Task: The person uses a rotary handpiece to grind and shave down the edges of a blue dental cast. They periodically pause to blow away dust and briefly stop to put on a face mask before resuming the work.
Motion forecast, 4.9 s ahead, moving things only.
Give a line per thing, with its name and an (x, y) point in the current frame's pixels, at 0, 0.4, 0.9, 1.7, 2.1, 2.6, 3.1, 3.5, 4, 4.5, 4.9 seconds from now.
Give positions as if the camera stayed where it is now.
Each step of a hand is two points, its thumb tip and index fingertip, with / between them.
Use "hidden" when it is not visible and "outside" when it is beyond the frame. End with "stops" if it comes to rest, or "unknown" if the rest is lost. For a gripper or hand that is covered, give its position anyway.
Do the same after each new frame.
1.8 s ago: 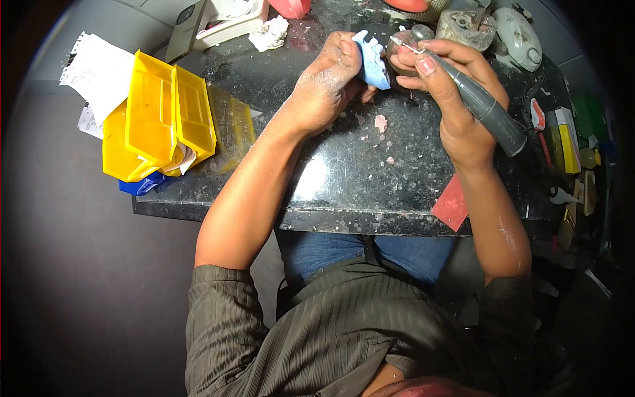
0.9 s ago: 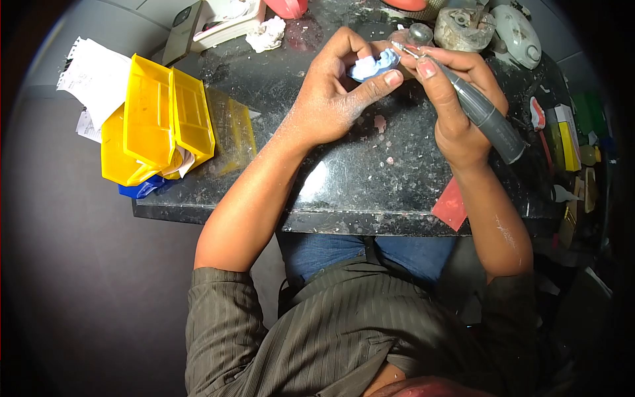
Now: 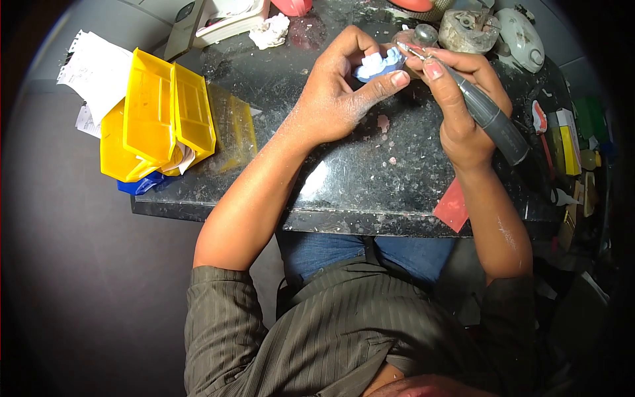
blue dental cast: (379, 66) (379, 66) (385, 70) (430, 58) (422, 56) hidden hidden hidden hidden hidden (401, 55)
gray rotary handpiece: (483, 109) (484, 108) (480, 97) (515, 109) (515, 110) (518, 114) (522, 118) (529, 128) (516, 117) (502, 105) (490, 96)
left hand: (406, 82)/(380, 64) (408, 84)/(379, 63) (410, 89)/(381, 59) outside (439, 375)/(442, 374) (389, 394)/(439, 362) outside/(476, 351) outside/(475, 362) unknown
right hand: (429, 64)/(430, 54) (434, 64)/(430, 54) (414, 71)/(414, 50) (451, 59)/(465, 48) (446, 57)/(454, 45) (448, 47)/(452, 40) (456, 50)/(462, 36) (465, 57)/(470, 39) (452, 49)/(459, 34) unknown

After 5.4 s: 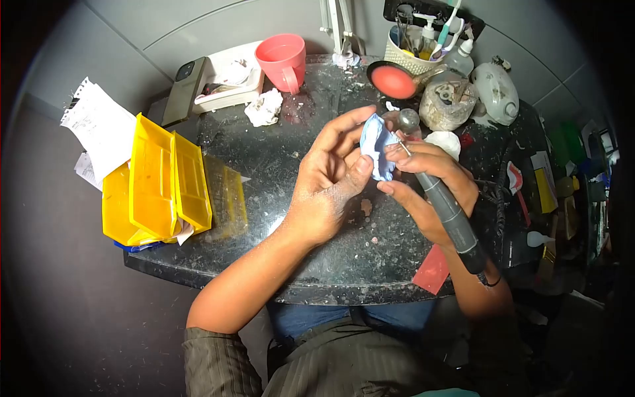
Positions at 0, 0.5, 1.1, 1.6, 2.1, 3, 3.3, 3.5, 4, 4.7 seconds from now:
blue dental cast: (378, 147) (349, 152) (364, 161) (381, 170) (383, 173) (378, 171) stops
gray rotary handpiece: (446, 208) (478, 171) (469, 186) (470, 192) (466, 192) (466, 192) (466, 196) (463, 200) (451, 210) (451, 208)
left hand: (374, 156)/(368, 109) (319, 133)/(361, 117) (332, 140)/(371, 128) (370, 172)/(377, 136) (378, 182)/(377, 138) (372, 166)/(384, 142) (364, 159)/(384, 142) (364, 160)/(384, 142) (371, 167)/(384, 139) (371, 167)/(384, 140)
right hand: (387, 183)/(401, 161) (468, 144)/(435, 145) (427, 162)/(423, 144) (424, 165)/(420, 153) (414, 166)/(414, 156) (418, 163)/(418, 153) (417, 169)/(418, 156) (414, 175)/(415, 160) (402, 185)/(408, 172) unknown

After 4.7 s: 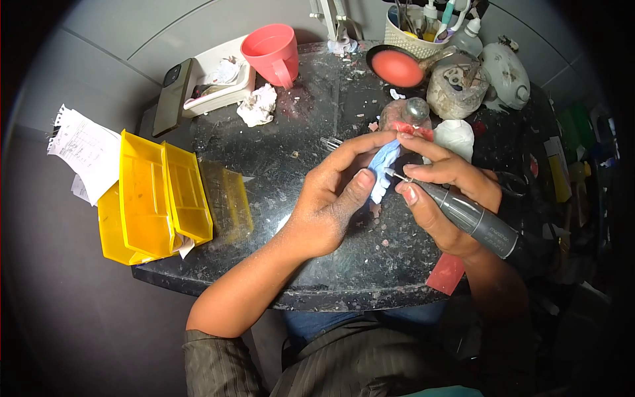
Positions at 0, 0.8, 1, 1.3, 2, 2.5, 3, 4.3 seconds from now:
blue dental cast: (383, 170) (384, 169) (383, 169) (376, 173) (373, 179) (372, 180) (358, 167) (298, 132)
gray rotary handpiece: (469, 216) (470, 213) (480, 210) (478, 214) (483, 205) (475, 209) (485, 202) (389, 190)
left hand: (377, 171)/(390, 137) (379, 171)/(388, 136) (373, 165)/(389, 137) (356, 151)/(387, 144) (376, 196)/(388, 150) (376, 194)/(386, 153) (366, 177)/(373, 143) (302, 128)/(307, 111)

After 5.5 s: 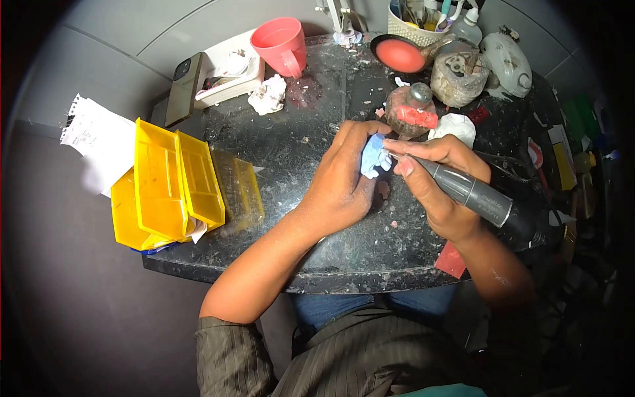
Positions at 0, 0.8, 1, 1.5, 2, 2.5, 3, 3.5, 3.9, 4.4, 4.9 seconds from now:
gray rotary handpiece: (464, 189) (469, 196) (466, 197) (457, 200) (456, 199) (452, 201) (450, 200) stops
left hand: (370, 171)/(383, 130) (388, 178)/(395, 137) (390, 175)/(397, 136) (391, 176)/(396, 137) (387, 171)/(394, 138) (389, 167)/(392, 139) (389, 169)/(390, 139) (389, 170)/(389, 138) (389, 171)/(389, 140) (381, 165)/(390, 139) (383, 166)/(389, 139)
right hand: (407, 163)/(409, 158) (417, 159)/(420, 151) (413, 162)/(416, 153) (404, 166)/(409, 155) (400, 168)/(405, 158) (398, 170)/(404, 159) (395, 171)/(403, 161) (393, 172)/(397, 160) (393, 171)/(398, 158) (391, 174)/(395, 161) (389, 174)/(395, 163)

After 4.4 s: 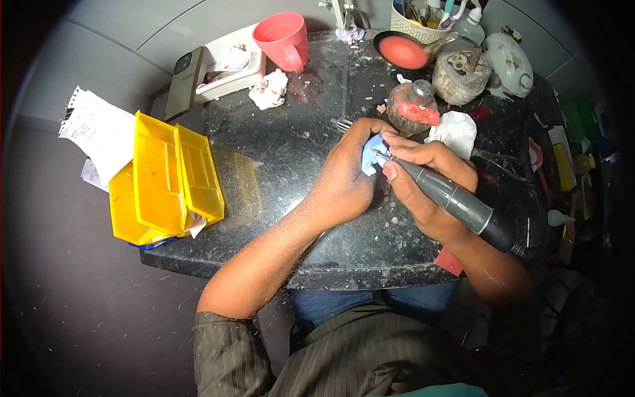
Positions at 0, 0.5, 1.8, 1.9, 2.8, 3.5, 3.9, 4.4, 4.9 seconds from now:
left hand: (382, 161)/(391, 135) (384, 161)/(390, 135) (386, 164)/(377, 137) stops

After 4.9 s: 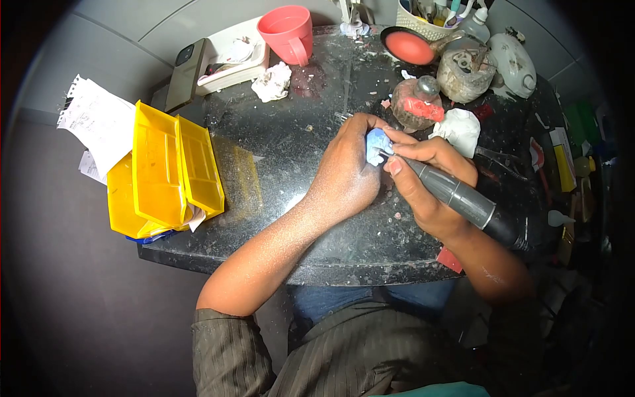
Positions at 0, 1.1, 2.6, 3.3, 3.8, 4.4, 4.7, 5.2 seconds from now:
left hand: (386, 153)/(381, 131) (392, 155)/(382, 133) (394, 155)/(380, 132) (373, 153)/(383, 138) (374, 154)/(378, 142) (372, 155)/(375, 142) (371, 156)/(376, 144) (375, 157)/(378, 147)
right hand: (394, 164)/(400, 156) (399, 158)/(404, 148) (399, 162)/(403, 156) (404, 156)/(410, 150) (398, 161)/(404, 151) stops

